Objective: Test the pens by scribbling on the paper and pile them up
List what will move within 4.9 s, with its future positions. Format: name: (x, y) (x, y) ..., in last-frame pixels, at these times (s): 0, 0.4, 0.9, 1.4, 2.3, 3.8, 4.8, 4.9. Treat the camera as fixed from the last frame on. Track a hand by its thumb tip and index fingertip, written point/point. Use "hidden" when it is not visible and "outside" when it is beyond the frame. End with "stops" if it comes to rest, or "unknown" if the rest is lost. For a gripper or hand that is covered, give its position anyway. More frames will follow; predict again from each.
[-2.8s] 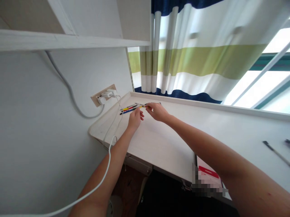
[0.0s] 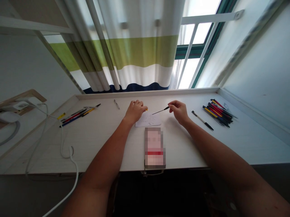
yellow pen: (146, 108) (145, 110) (146, 112) (142, 110) (134, 114) stops
left hand: (144, 109)/(146, 111) (143, 109)/(144, 110) (147, 113)/(148, 114) (143, 108)/(144, 109) (128, 105)/(132, 104) (148, 112)/(149, 113) (153, 113)/(153, 114) (152, 112)/(152, 114)
right hand: (168, 105)/(169, 106) (170, 105)/(171, 107) (162, 114)/(163, 115) (162, 112)/(162, 112) (172, 104)/(170, 108) (162, 112)/(161, 114) (158, 112)/(156, 114) (158, 111)/(157, 111)

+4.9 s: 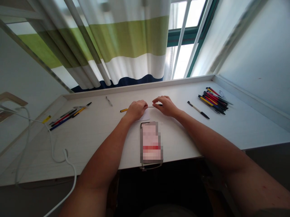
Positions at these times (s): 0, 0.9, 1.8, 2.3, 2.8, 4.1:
yellow pen: (124, 110) (124, 110) (134, 107) (148, 106) (147, 107) (138, 103)
black pen grip section: (159, 105) (160, 105) (152, 108) (154, 106) (153, 106) (160, 102)
left hand: (147, 107)/(147, 108) (143, 106)/(143, 108) (134, 108)/(134, 108) (147, 107)/(147, 107) (147, 107)/(148, 107) (137, 104)/(141, 104)
right hand: (153, 104)/(152, 105) (158, 106)/(156, 107) (150, 111)/(148, 111) (151, 105)/(151, 106) (150, 105)/(150, 106) (159, 102)/(157, 103)

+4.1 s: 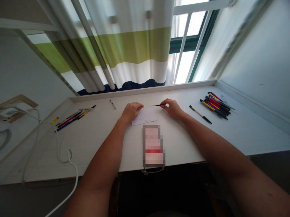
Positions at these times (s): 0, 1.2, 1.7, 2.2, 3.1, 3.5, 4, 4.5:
yellow pen: (142, 107) (150, 108) (151, 109) (151, 108) (144, 102) (148, 101) (150, 101) (155, 99)
black pen grip section: (162, 105) (154, 108) (155, 109) (156, 108) (141, 93) (139, 96) (140, 96) (145, 97)
left hand: (140, 108)/(144, 107) (149, 109)/(151, 109) (150, 110)/(152, 110) (150, 109)/(152, 109) (145, 99)/(145, 99) (147, 97)/(144, 99) (148, 97)/(147, 100) (154, 97)/(153, 99)
right hand: (161, 106)/(160, 106) (155, 107)/(155, 108) (155, 105)/(158, 112) (154, 108)/(158, 112) (165, 95)/(160, 99) (160, 97)/(158, 111) (158, 99)/(155, 103) (158, 99)/(161, 95)

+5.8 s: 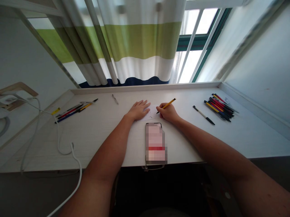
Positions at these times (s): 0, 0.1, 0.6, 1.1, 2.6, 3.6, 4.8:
yellow pen: (167, 105) (167, 104) (171, 99) (178, 110) (210, 109) stops
small white paper: (150, 115) (150, 115) (155, 111) (156, 111) (154, 112) hidden (152, 113)
clear pen with black end: hidden hidden hidden hidden hidden (91, 100) (152, 101)
left hand: (150, 109)/(150, 103) (150, 109)/(150, 103) (149, 106)/(151, 102) (149, 105)/(150, 103) (143, 107)/(147, 104) (87, 96)/(90, 98) (153, 99)/(149, 100)
right hand: (157, 109)/(159, 112) (157, 109)/(159, 112) (167, 103)/(168, 94) (179, 112)/(178, 111) (159, 105)/(158, 104) (100, 102)/(99, 103) (162, 98)/(161, 102)

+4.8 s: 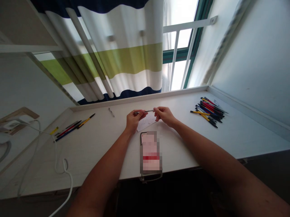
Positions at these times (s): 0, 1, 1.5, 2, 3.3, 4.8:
clear pen with black end: (144, 112) (135, 114) (134, 118) hidden (148, 118) (136, 113)
clear pen tip section: (154, 111) (158, 107) (152, 116) hidden hidden (153, 114)
left hand: (144, 110)/(142, 111) (137, 111)/(134, 112) (137, 119)/(137, 118) (148, 129)/(146, 112) (148, 120)/(149, 118) (136, 114)/(139, 113)
right hand: (152, 108)/(153, 112) (159, 103)/(160, 106) (156, 116)/(155, 116) (151, 119)/(150, 113) (147, 120)/(148, 121) (156, 112)/(156, 113)

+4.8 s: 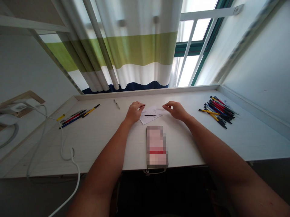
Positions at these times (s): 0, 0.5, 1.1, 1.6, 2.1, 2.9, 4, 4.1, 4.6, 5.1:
clear pen with black end: (142, 107) (140, 112) (140, 112) hidden hidden hidden hidden hidden hidden hidden
dark ink refill: (150, 115) (150, 115) (150, 115) (152, 116) (151, 115) (154, 113) (152, 112) (151, 111) (151, 111) (147, 110)
left hand: (143, 107)/(145, 106) (131, 109)/(133, 109) (134, 105)/(136, 103) (147, 116)/(149, 115) (146, 116)/(148, 116) (148, 114)/(149, 115) (146, 113)/(147, 114) (146, 113)/(147, 114) (145, 113)/(147, 114) (142, 112)/(143, 112)
right hand: (164, 106)/(163, 108) (175, 105)/(173, 102) (171, 105)/(169, 104) (157, 124)/(153, 125) (160, 127)/(154, 128) (159, 113)/(156, 114) (162, 108)/(161, 110) (163, 109)/(161, 109) (162, 110)/(160, 111) (162, 112)/(161, 113)

